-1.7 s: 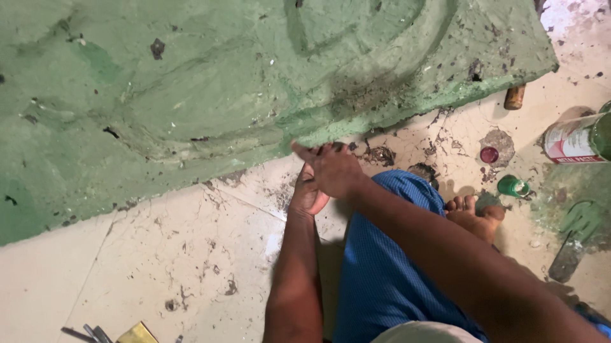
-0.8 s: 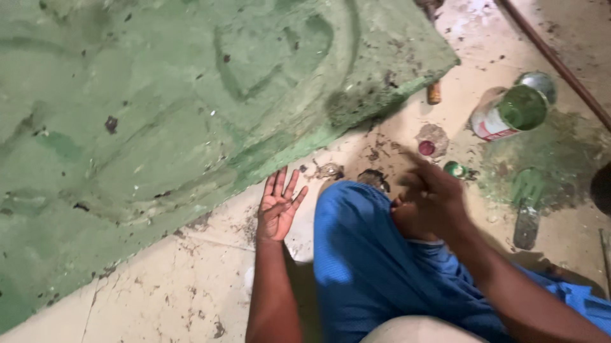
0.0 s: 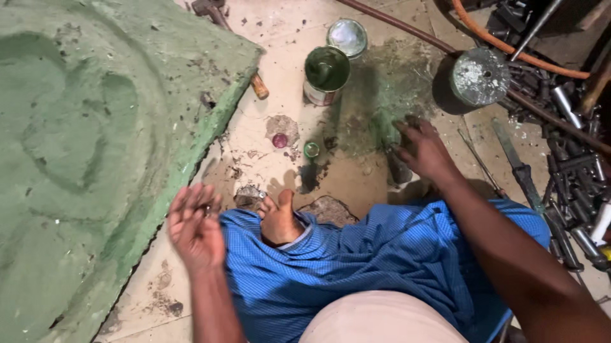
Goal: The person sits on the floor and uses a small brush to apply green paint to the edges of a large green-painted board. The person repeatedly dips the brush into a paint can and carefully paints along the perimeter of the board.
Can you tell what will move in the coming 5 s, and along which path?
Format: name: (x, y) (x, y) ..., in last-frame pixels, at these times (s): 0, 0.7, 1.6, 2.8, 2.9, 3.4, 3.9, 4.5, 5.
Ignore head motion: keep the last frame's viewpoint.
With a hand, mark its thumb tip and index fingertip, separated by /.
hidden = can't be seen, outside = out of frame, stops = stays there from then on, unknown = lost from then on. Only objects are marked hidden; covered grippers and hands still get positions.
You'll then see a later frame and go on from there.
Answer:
small red bottle cap: (280, 140) (280, 140) (280, 140) (262, 144) stops
left hand: (200, 212)/(186, 189) (218, 197)/(209, 178) (248, 167)/(243, 150) (253, 148)/(257, 136) (253, 146)/(257, 137) (250, 151)/(256, 137) (255, 147)/(258, 139) (255, 153)/(260, 139) (255, 152)/(260, 139)
right hand: (398, 149)/(402, 120) (395, 156)/(389, 130) (370, 169)/(358, 126) (247, 68)/(226, 73) (244, 61)/(218, 65) (251, 91)/(216, 69) (243, 107)/(202, 95) (247, 99)/(213, 73) (258, 81)/(218, 71)

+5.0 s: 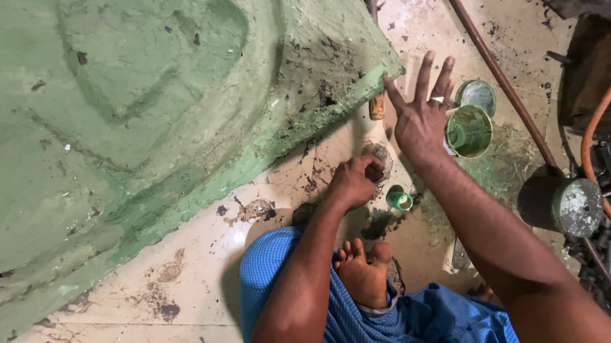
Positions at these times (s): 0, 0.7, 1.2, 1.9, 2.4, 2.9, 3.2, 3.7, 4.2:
small red bottle cap: (373, 170) (374, 172) (374, 172) (377, 173) (376, 173) (386, 178) (386, 178) (383, 181) (377, 178)
right hand: (419, 113)/(383, 77) (408, 108)/(386, 65) (419, 96)/(387, 61) (418, 84)/(407, 71) (514, 178)/(524, 156) (459, 245)/(498, 207) (456, 231)/(486, 201) (480, 227)/(496, 187) (404, 97)/(389, 55)

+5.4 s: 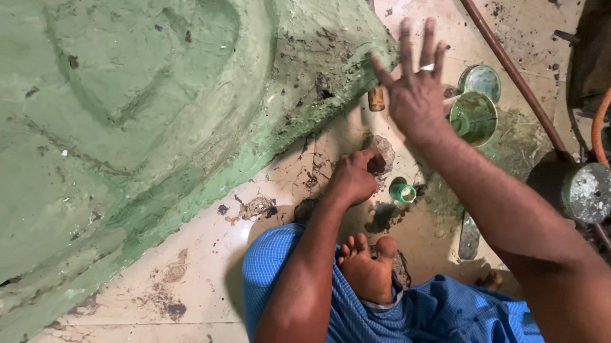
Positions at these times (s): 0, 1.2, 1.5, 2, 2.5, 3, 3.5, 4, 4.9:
right hand: (407, 82)/(369, 53) (428, 61)/(387, 31) (420, 71)/(391, 18) (406, 87)/(394, 42) (415, 71)/(398, 48) (418, 66)/(406, 35) (416, 80)/(395, 47) (419, 82)/(374, 45) (417, 65)/(381, 39)

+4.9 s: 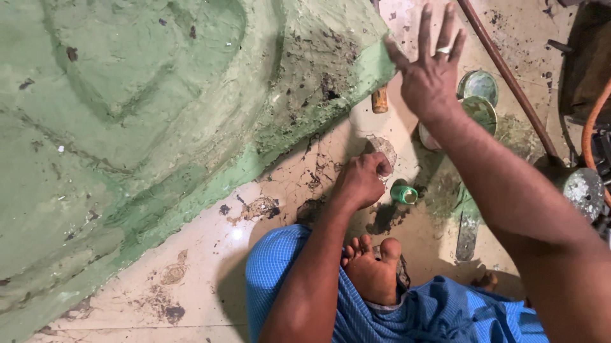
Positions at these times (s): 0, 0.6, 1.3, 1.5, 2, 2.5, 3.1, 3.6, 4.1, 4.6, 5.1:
left hand: (376, 178)/(386, 169) (376, 178)/(388, 170) (375, 179)/(386, 170) (376, 178)/(387, 169) (378, 175)/(386, 169) (377, 178)/(388, 169) (377, 185)/(385, 175) (383, 197)/(390, 189) (380, 197)/(390, 190) stops
right hand: (421, 65)/(386, 37) (416, 51)/(384, 26) (410, 49)/(381, 29) (413, 69)/(406, 50) (412, 80)/(399, 43) (401, 80)/(398, 43) (397, 111)/(347, 85) (377, 100)/(354, 72) (411, 69)/(365, 43) (383, 74)/(343, 41) (379, 54)/(337, 17)

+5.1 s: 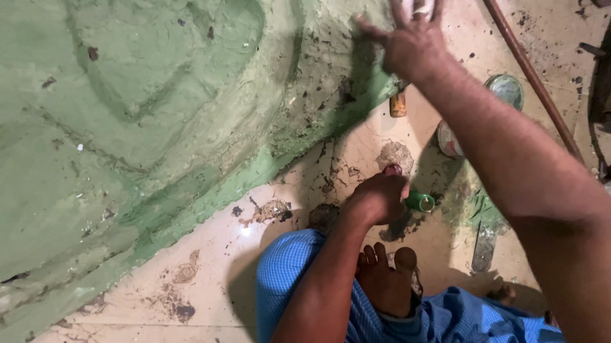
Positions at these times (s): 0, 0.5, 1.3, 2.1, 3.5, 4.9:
left hand: (392, 205)/(402, 196) (399, 207)/(405, 193) (397, 201)/(402, 194) (384, 186)/(394, 184) (387, 200)/(394, 186) (389, 210)/(394, 187)
right hand: (400, 57)/(359, 18) (416, 44)/(399, 21) (427, 79)/(417, 32) (493, 217)/(504, 206) (380, 87)/(343, 69) (389, 89)/(318, 68)

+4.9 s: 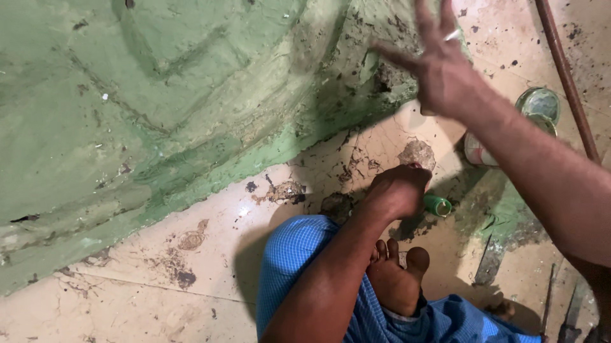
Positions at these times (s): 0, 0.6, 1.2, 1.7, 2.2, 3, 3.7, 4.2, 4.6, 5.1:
left hand: (413, 209)/(421, 187) (414, 202)/(421, 189) (417, 195)/(422, 188) (414, 200)/(422, 185) (417, 203)/(423, 190) (416, 199)/(424, 188) (416, 198)/(420, 186) (415, 198)/(422, 187) (417, 196)/(426, 187) (416, 204)/(423, 193)
right hand: (440, 85)/(372, 52) (432, 79)/(379, 38) (418, 75)/(374, 26) (424, 90)/(392, 50) (442, 70)/(399, 34) (451, 50)/(455, 6) (439, 18)/outside (439, 79)/(388, 57) (493, 50)/(454, 14) (427, 75)/(394, 52)

